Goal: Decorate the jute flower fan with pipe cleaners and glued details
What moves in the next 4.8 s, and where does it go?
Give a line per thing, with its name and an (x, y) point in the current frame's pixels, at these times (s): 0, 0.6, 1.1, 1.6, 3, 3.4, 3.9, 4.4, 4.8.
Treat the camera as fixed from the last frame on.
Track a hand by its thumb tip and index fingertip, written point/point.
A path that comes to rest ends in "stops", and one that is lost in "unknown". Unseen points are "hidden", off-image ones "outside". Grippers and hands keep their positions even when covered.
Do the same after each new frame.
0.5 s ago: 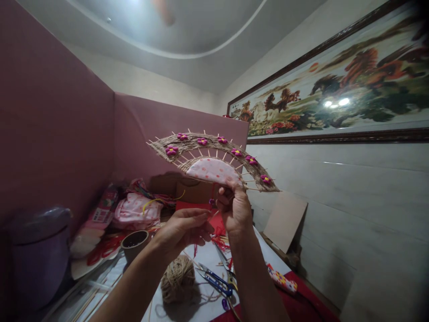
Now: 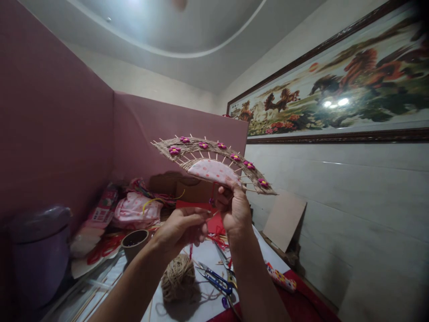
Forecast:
jute fan with pink flowers and tassel: (214, 164) (214, 164) (213, 162) (215, 162) (216, 162) (215, 163) (194, 166) (178, 165) (176, 164)
short thin wooden stick: (214, 215) (213, 215) (214, 214) (216, 214) (220, 215) (219, 218) (204, 233) (198, 236) (195, 236)
left hand: (208, 216)/(209, 216) (207, 215)/(206, 217) (204, 220)/(205, 220) (192, 222)/(195, 218) (201, 237)/(206, 238) (185, 247)/(192, 239) (180, 196)/(184, 190) (170, 189)/(165, 172) (170, 188)/(163, 169)
right hand: (226, 179)/(227, 184) (225, 179)/(226, 184) (226, 178)/(226, 183) (226, 178)/(227, 183) (224, 180)/(225, 184) (225, 180)/(226, 185) (209, 184)/(217, 199) (193, 194)/(200, 203) (188, 195)/(195, 202)

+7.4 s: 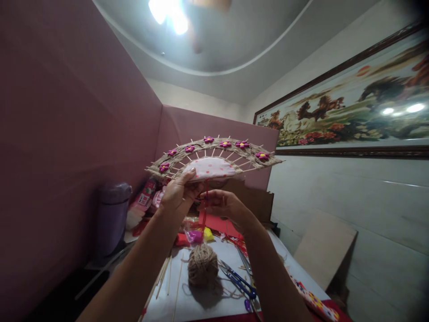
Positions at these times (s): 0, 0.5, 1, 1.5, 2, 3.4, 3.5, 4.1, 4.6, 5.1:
jute fan with pink flowers and tassel: (210, 159) (203, 156) (201, 155) (197, 152) (196, 151) (192, 149) (191, 148) (212, 155) (218, 157) (228, 168)
short thin wooden stick: hidden hidden hidden hidden hidden hidden hidden (211, 213) (217, 213) (227, 215)
left hand: (196, 172)/(193, 170) (190, 168)/(187, 167) (189, 168)/(188, 167) (186, 167)/(185, 164) (184, 165)/(182, 162) (182, 165)/(180, 161) (184, 164)/(181, 158) (201, 171)/(198, 160) (214, 184)/(215, 181) (203, 179)/(199, 184)
right hand: (206, 210)/(203, 197) (198, 220)/(194, 205) (193, 227)/(188, 213) (193, 232)/(185, 220) (200, 230)/(197, 223) (200, 201)/(199, 204) (206, 194)/(202, 192) (224, 183)/(224, 186) (226, 181)/(228, 186) (234, 182)/(235, 188)

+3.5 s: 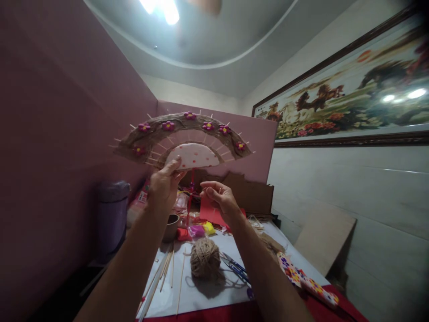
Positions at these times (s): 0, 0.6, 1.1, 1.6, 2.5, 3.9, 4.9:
jute fan with pink flowers and tassel: (188, 142) (209, 148) (215, 150) (227, 161) (219, 165) (222, 162) (225, 159)
short thin wooden stick: hidden (211, 207) (217, 206) (227, 208) stops
left hand: (182, 159)/(178, 153) (199, 165)/(195, 154) (212, 178)/(213, 175) (201, 173)/(197, 179) (211, 181)/(209, 169) (212, 178)/(210, 169) (214, 178)/(212, 167)
right hand: (205, 188)/(201, 186) (222, 176)/(223, 179) (224, 174)/(227, 179) (233, 175)/(235, 181) (223, 178)/(225, 184) (224, 175)/(225, 182) (227, 173)/(227, 180)

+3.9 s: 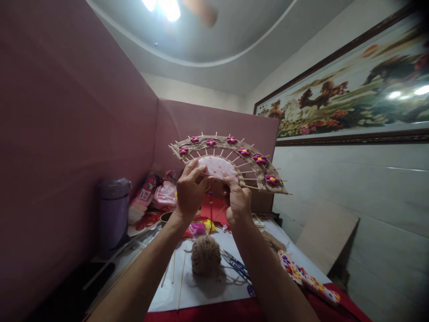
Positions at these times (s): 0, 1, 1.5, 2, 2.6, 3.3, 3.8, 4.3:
jute fan with pink flowers and tassel: (223, 159) (225, 156) (226, 155) (227, 147) (214, 137) (198, 139) (197, 139) (189, 134)
short thin wooden stick: (223, 208) (225, 206) (225, 205) (224, 205) (222, 205) (236, 203) hidden hidden
left hand: (212, 175)/(210, 167) (214, 175)/(212, 165) (215, 175)/(213, 163) (193, 160)/(183, 159) (204, 163)/(202, 157) (190, 158)/(188, 155) (192, 160)/(189, 158) (180, 155)/(178, 153)
right hand: (224, 173)/(225, 180) (227, 170)/(227, 178) (228, 170)/(229, 176) (230, 169)/(231, 174) (227, 170)/(227, 174) (272, 171)/(258, 176) (244, 129)/(256, 113) (235, 130)/(236, 121)

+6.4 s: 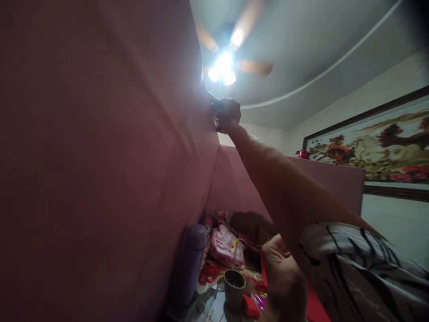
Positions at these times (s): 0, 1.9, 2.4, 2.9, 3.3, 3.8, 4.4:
jute fan with pink flowers and tassel: (216, 109) (216, 112) (215, 111) (225, 91) (259, 114) (270, 179) (272, 205)
short thin wooden stick: hidden (243, 127) (243, 125) (264, 128) hidden hidden hidden
right hand: (212, 101)/(215, 109) (218, 106)/(219, 113) (218, 105)/(218, 112) (250, 100)/(251, 103) (288, 123)/(290, 121) (307, 177)/(304, 172) (301, 193)/(299, 192)

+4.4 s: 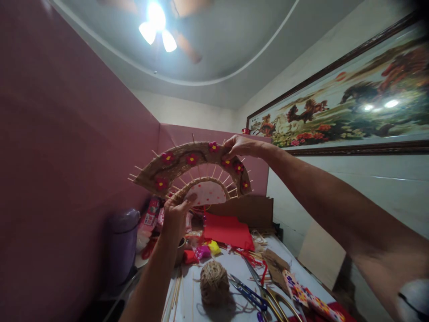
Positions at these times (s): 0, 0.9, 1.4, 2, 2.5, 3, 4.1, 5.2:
jute fan with pink flowers and tassel: (200, 174) (215, 181) (216, 187) (214, 192) (218, 195) (221, 194) (200, 187) (210, 190)
short thin wooden stick: hidden (227, 236) hidden hidden hidden hidden (234, 250) (296, 260)
left hand: (197, 195)/(193, 186) (203, 200)/(202, 197) (199, 195)/(202, 196) (201, 200)/(197, 198) (206, 199)/(201, 198) (212, 206)/(207, 198) (199, 199)/(197, 190) (211, 205)/(210, 196)
right hand: (225, 158)/(224, 157) (239, 200)/(228, 201) (229, 208)/(230, 206) (224, 215)/(225, 212) (227, 220)/(228, 212) (238, 216)/(238, 216) (229, 221)/(228, 221) (298, 244)/(302, 254)

